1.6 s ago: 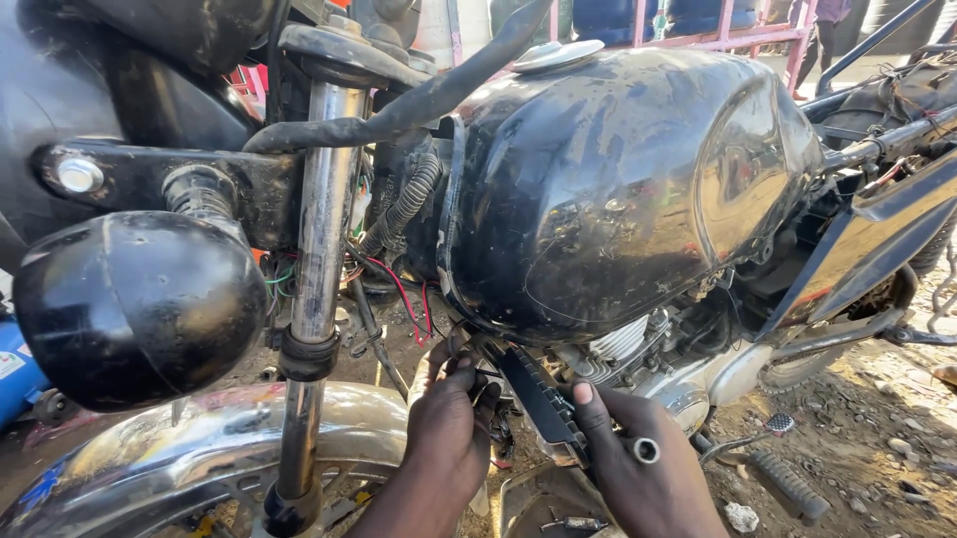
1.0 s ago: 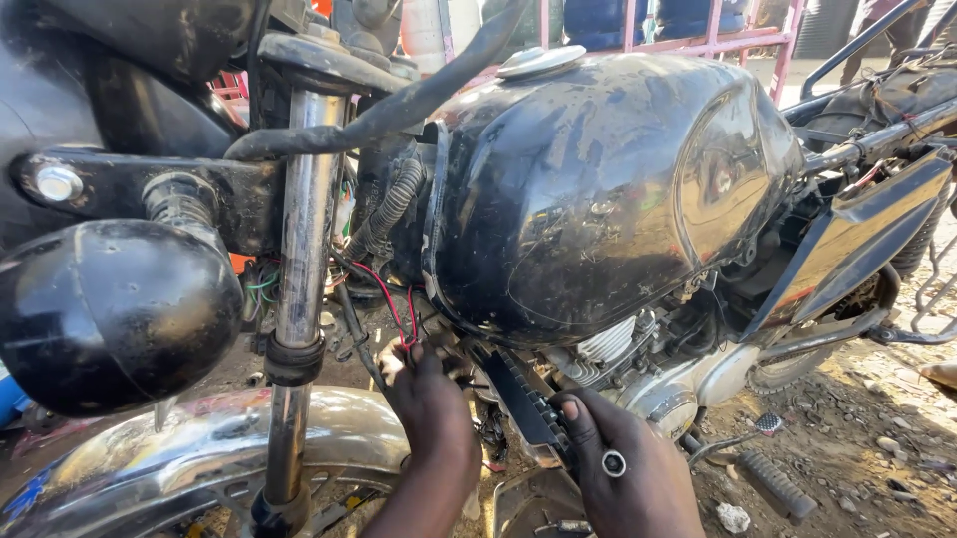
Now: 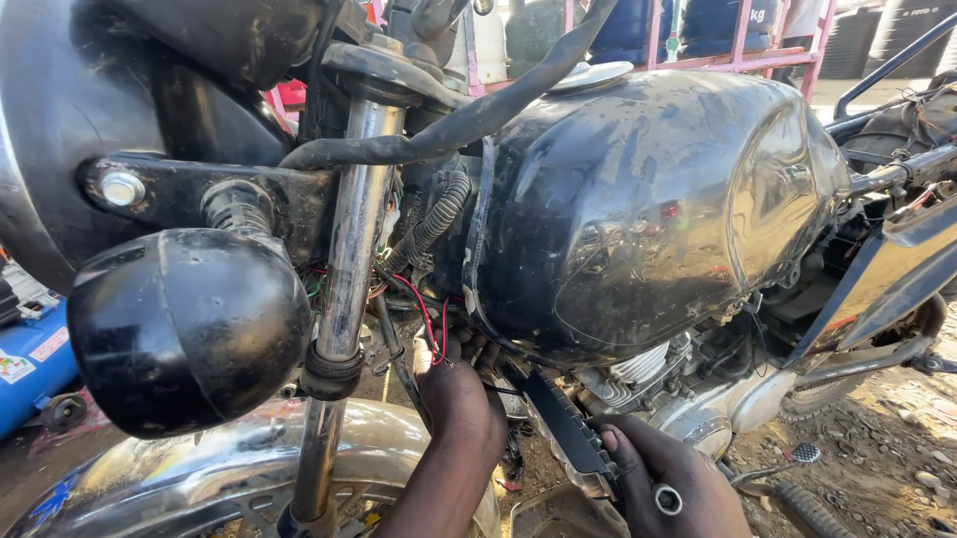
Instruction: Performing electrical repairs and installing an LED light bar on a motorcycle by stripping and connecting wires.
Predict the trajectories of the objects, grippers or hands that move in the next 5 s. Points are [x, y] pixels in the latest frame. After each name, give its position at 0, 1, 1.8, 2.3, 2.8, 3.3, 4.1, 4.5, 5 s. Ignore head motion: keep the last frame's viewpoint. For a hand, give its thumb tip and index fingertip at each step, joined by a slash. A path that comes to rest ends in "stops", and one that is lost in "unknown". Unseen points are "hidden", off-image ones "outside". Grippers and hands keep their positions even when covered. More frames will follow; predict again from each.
Y-shaped metal socket wrench: [665, 504] [671, 506] [682, 490] [679, 491] [691, 507] [596, 441] [690, 504] [603, 442] outside
left hand: [451, 343]/[461, 324] [459, 325]/[472, 325] [454, 395]/[506, 411] [505, 387]/[539, 365] [558, 356]/[569, 396] [578, 368]/[579, 396] [572, 365]/[579, 392] [572, 365]/[581, 400] [565, 371]/[576, 393]
right hand: [604, 430]/[593, 440] [620, 423]/[602, 435] [632, 430]/[605, 434] [632, 431]/[603, 435] [660, 500]/[636, 456] outside/[611, 441] [627, 453]/[612, 474] [650, 508]/[612, 450] [639, 499]/[646, 492]

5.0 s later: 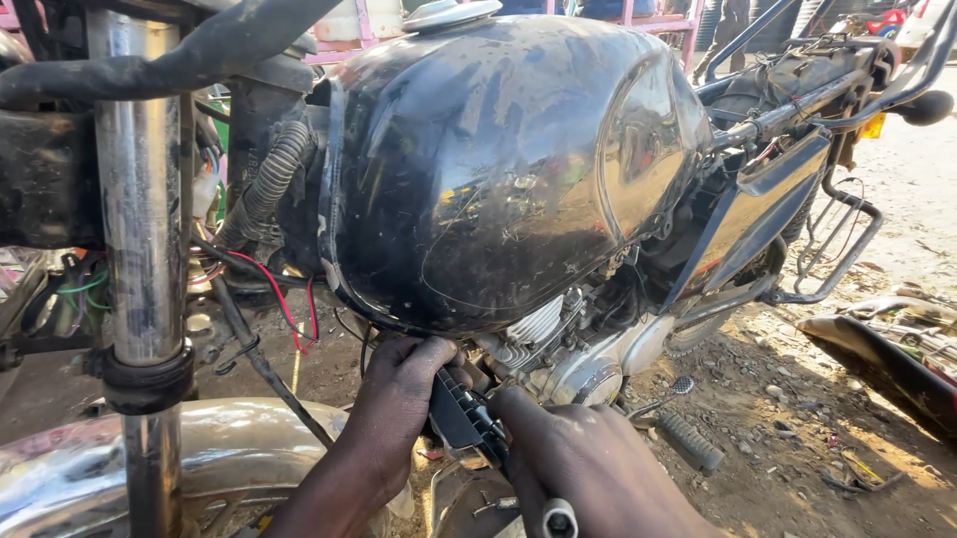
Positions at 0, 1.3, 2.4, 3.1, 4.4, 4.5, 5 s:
Y-shaped metal socket wrench: [558, 517] [564, 482] [557, 466] [549, 458] [553, 450] stops
left hand: [451, 345]/[463, 368] [456, 341]/[469, 368] [451, 333]/[457, 351] [243, 407]/[186, 414] [218, 392]/[120, 389] [207, 425]/[106, 411] [313, 357]/[317, 334]
right hand: [524, 469]/[530, 461] [532, 431]/[504, 423] [526, 435]/[493, 417] [526, 436]/[506, 411] [529, 429]/[496, 409] stops

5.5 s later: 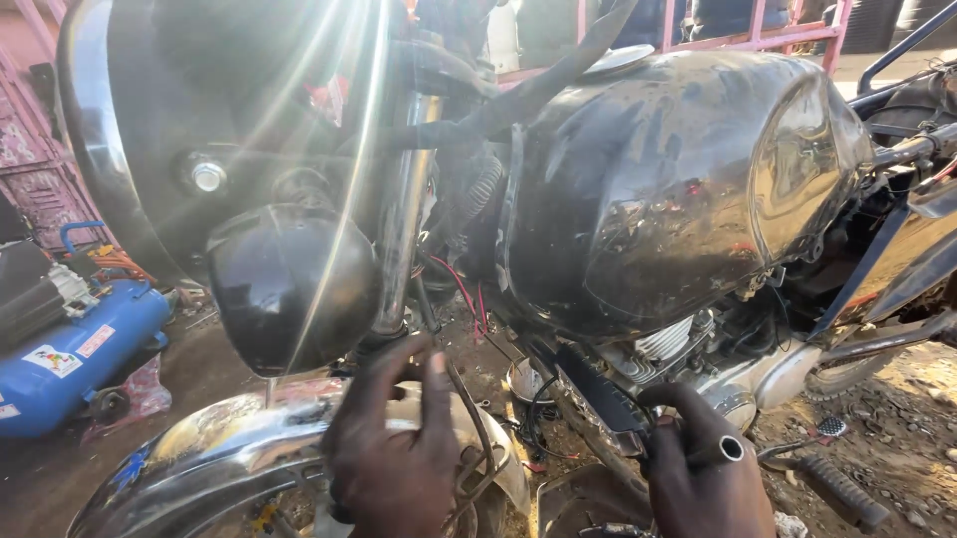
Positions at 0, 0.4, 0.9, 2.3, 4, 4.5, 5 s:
Y-shaped metal socket wrench: [703, 448] [702, 450] [704, 460] [712, 473] [840, 456] outside outside
black finned LED light bar: [598, 398] [596, 397] [595, 400] [597, 404] [572, 392] stops
left hand: [435, 360]/[424, 338] [398, 324]/[363, 311] [403, 301]/[367, 315] [401, 309]/[363, 333] unknown
right hand: [667, 424]/[632, 408] [664, 427]/[636, 407] [670, 430]/[640, 412] [673, 436]/[638, 421] [740, 443]/[725, 449] outside outside

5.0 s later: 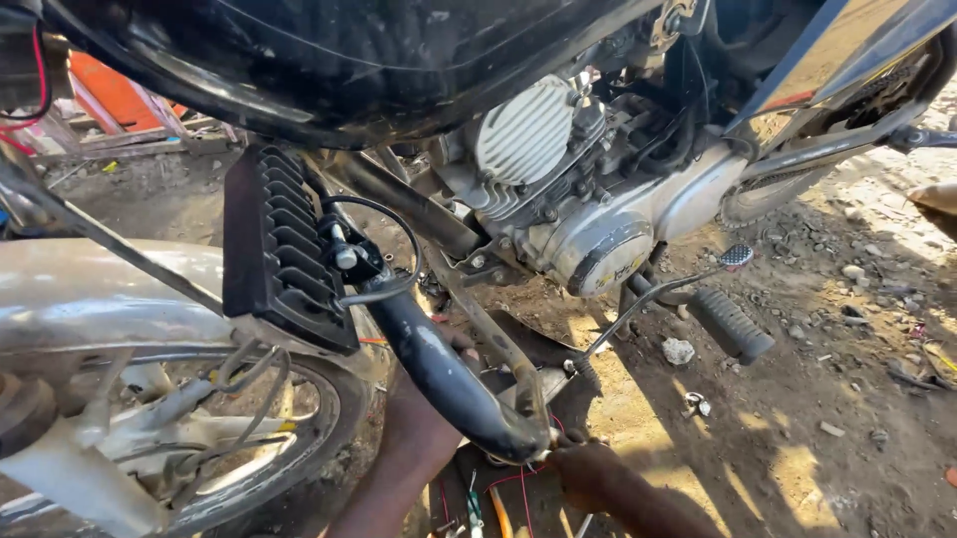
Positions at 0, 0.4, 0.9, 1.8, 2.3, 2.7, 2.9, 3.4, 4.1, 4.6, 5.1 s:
string of blue LED modules: [538, 454] [540, 459] [542, 468] [517, 335] [529, 295] [517, 292] [528, 292] [544, 328] [535, 319] [535, 326] [521, 314]
left hand: [472, 357]/[474, 354] [458, 359]/[448, 342] [488, 336]/[488, 333] [503, 331]/[499, 332] [510, 281]/[504, 273] [497, 279]/[516, 297] [512, 281]/[527, 311] [547, 303]/[549, 306] [549, 313]/[530, 320] [544, 315]/[525, 314] [510, 309]/[482, 288]
right hand: [574, 483]/[544, 465] [533, 475]/[499, 427] [492, 423]/[481, 328] [516, 326]/[491, 309] [520, 291]/[508, 273] [500, 285]/[501, 278] [521, 299]/[506, 278] [555, 308]/[571, 306] [543, 305]/[552, 308] [534, 308]/[527, 311] [525, 305]/[517, 292]

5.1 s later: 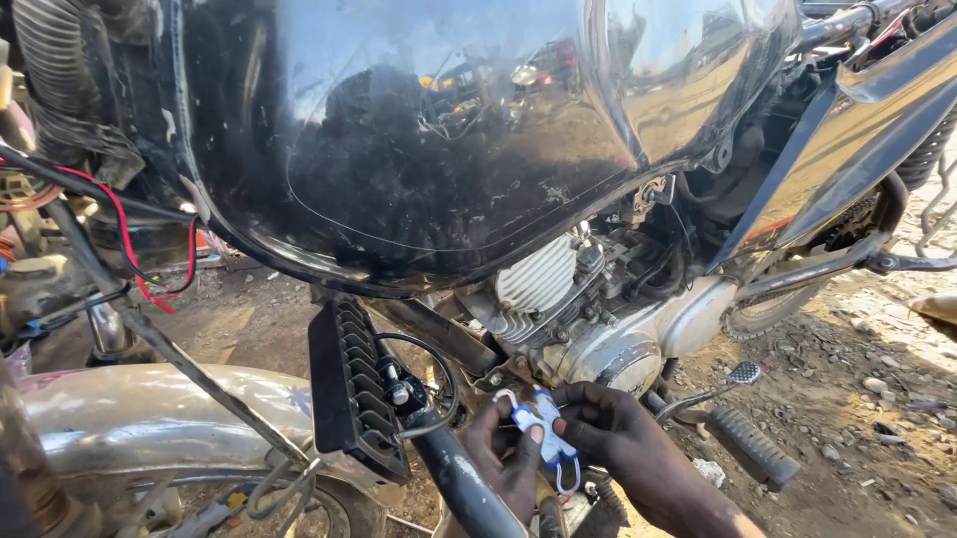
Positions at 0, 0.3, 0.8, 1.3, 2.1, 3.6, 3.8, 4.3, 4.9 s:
string of blue LED modules: [544, 432] [541, 416] [545, 414] [567, 407] [569, 394] [548, 416] [553, 429] [542, 397] [551, 388]
left hand: [535, 428]/[506, 406] [557, 430]/[540, 404] [547, 438]/[543, 419] [544, 420]/[533, 412] [551, 443]/[518, 391] [572, 439]/[571, 423] [579, 448]/[582, 447] [562, 460]/[549, 455] [495, 425]/[477, 421]
right hand: [550, 426]/[541, 412] [550, 424]/[552, 436] [564, 425]/[563, 432] [600, 377]/[602, 384] [596, 368]/[597, 373] [545, 331]/[550, 380] [522, 394]/[521, 372] [551, 356]/[552, 342] [565, 356]/[559, 339]

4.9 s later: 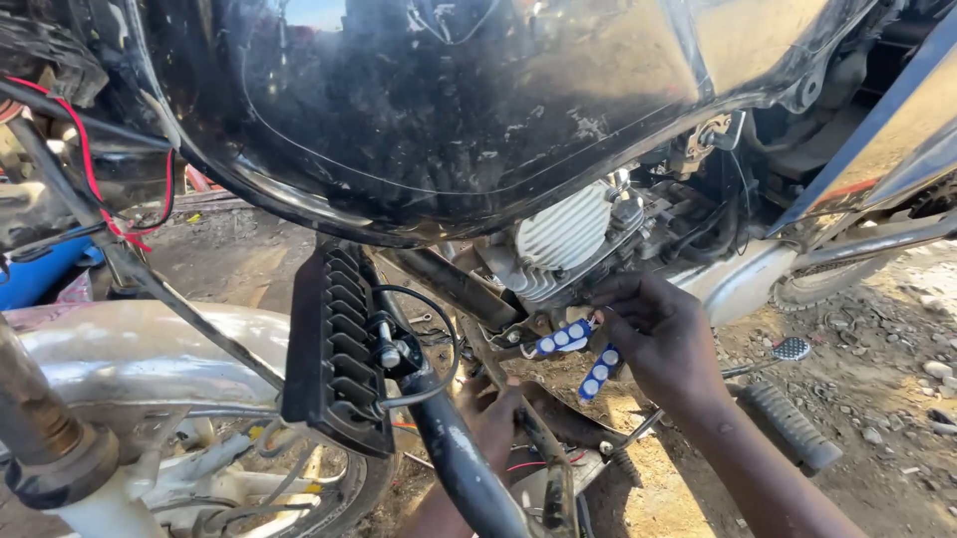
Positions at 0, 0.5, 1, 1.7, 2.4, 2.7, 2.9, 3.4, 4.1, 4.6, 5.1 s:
string of blue LED modules: [580, 351] [582, 346] [585, 348] [588, 348] [596, 352] [598, 355] [598, 353] [596, 349] [592, 401] [558, 397] [536, 388]
left hand: [516, 382]/[498, 375] [543, 375]/[541, 385] [514, 353]/[497, 359] [526, 396]/[509, 429] [499, 382]/[509, 301] [505, 431]/[513, 334] [517, 436]/[551, 337] [504, 426]/[528, 341] [572, 363]/[578, 345] [518, 347]/[525, 358] [549, 344]/[556, 347]
right hand: [599, 319]/[593, 299] [596, 313]/[592, 297] [598, 313]/[594, 297] [605, 312]/[595, 300] [610, 313]/[598, 303] [604, 315]/[600, 307] [602, 314]/[598, 307] [608, 313]/[596, 301] [569, 354]/[562, 351] [575, 375]/[572, 386] [562, 515]/[559, 503]

